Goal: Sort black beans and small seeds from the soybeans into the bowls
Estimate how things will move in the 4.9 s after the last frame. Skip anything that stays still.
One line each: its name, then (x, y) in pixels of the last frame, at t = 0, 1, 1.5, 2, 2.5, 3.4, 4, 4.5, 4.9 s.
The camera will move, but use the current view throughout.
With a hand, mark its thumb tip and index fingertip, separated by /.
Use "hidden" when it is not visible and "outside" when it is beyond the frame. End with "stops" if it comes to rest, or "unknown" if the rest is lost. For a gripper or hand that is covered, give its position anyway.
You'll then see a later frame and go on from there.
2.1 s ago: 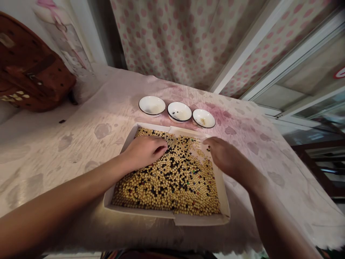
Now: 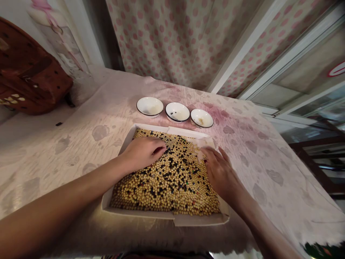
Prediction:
left hand: (164, 148)/(164, 152) (164, 148)/(163, 153) (164, 148)/(164, 152) (164, 148)/(164, 152) (164, 148)/(165, 152) (164, 148)/(165, 152) (164, 148)/(164, 152) (175, 159)/(181, 143) (177, 163)/(184, 143)
right hand: (211, 161)/(201, 149) (208, 156)/(200, 141) (207, 148)/(202, 149) (203, 143)/(200, 147) (199, 145)/(198, 148) (199, 145)/(197, 148) (212, 124)/(209, 123) (212, 128)/(206, 127) (206, 139)/(198, 140)

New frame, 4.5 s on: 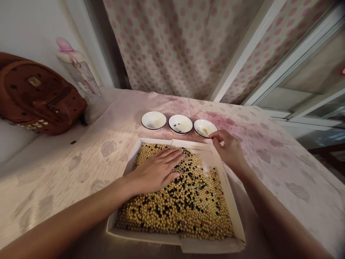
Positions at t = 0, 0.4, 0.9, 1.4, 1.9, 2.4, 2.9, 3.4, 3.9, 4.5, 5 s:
left hand: (180, 174)/(186, 157) (182, 178)/(188, 156) (182, 177)/(189, 156) (173, 160)/(179, 154) (172, 160)/(177, 158) (172, 160)/(176, 159) (171, 160)/(176, 161) (171, 160)/(176, 161) stops
right hand: (216, 139)/(210, 138) (210, 151)/(203, 152) (205, 155)/(196, 157) (202, 153)/(197, 156) (199, 153)/(195, 154) (202, 153)/(201, 157) (213, 136)/(212, 137) (212, 146)/(206, 146) (207, 153)/(200, 153) (205, 150)/(205, 152) (213, 137)/(212, 135)

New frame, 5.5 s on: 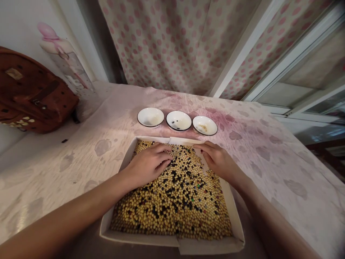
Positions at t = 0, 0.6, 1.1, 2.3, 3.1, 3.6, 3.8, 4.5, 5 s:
right hand: (205, 152)/(192, 149) (202, 151)/(199, 154) (206, 152)/(203, 157) (215, 134)/(211, 133) (207, 148)/(200, 151) (203, 151)/(200, 156) (203, 152)/(200, 156) (216, 137)/(211, 135) (203, 156)/(203, 161)

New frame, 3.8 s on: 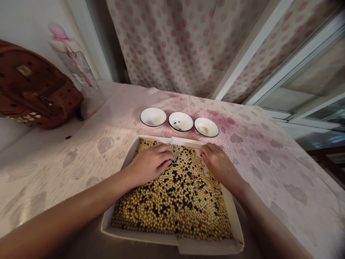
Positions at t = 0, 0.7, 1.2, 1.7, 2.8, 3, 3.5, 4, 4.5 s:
right hand: (204, 153)/(201, 157) (218, 138)/(212, 137) (204, 157)/(204, 162) (204, 155)/(203, 159) (217, 135)/(213, 133) (216, 141)/(210, 140) (209, 155)/(199, 160) (203, 154)/(201, 158) (205, 154)/(200, 156)

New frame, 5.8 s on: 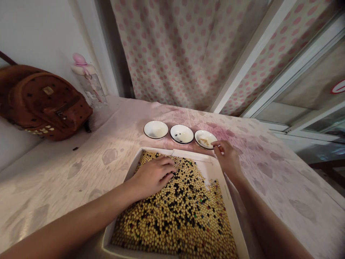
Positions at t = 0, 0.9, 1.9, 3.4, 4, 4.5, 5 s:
left hand: (172, 173)/(178, 174) (187, 185)/(193, 164) (205, 199)/(208, 173) (216, 223)/(216, 186) (216, 216)/(215, 180) (213, 226)/(216, 189) (219, 238)/(219, 193)
right hand: (216, 147)/(213, 146) (215, 156)/(209, 156) stops

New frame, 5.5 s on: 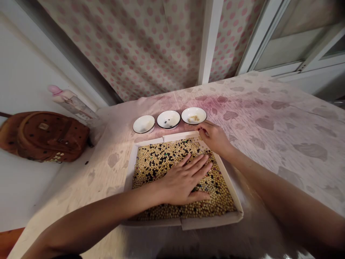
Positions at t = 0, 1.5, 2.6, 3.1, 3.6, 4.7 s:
left hand: (211, 199)/(212, 163) (214, 198)/(216, 166) (210, 185)/(209, 155) (197, 170)/(195, 148) (134, 148)/(131, 143) (129, 147)/(130, 140)
right hand: (201, 130)/(196, 132) (201, 130)/(196, 132) (201, 129)/(196, 131) (201, 130)/(196, 132) (207, 128)/(206, 128) (217, 129)/(220, 132)

